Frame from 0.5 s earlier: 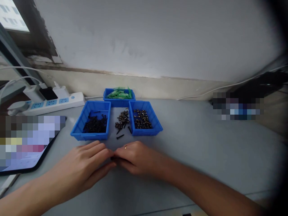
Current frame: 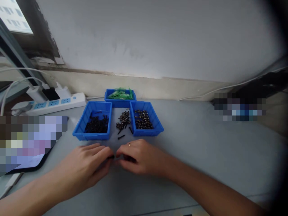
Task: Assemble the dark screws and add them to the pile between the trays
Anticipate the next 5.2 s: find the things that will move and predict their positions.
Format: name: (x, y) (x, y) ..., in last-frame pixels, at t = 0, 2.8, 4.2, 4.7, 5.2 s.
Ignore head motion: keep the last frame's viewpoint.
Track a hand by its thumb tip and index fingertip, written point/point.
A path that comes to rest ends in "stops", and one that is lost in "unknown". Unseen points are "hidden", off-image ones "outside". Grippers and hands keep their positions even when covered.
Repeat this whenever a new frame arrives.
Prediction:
right hand: (118, 165)/(119, 162) (119, 156)/(117, 154) (116, 165)/(120, 169) (117, 167)/(115, 165) (118, 162)/(120, 162)

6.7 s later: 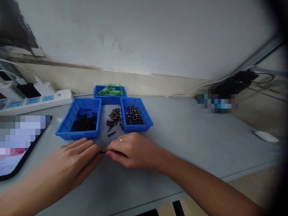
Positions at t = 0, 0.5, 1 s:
dark screw: (103, 152) (103, 153) (109, 155)
left hand: (100, 156)/(98, 161) (100, 157)/(97, 163) (99, 166)/(107, 164)

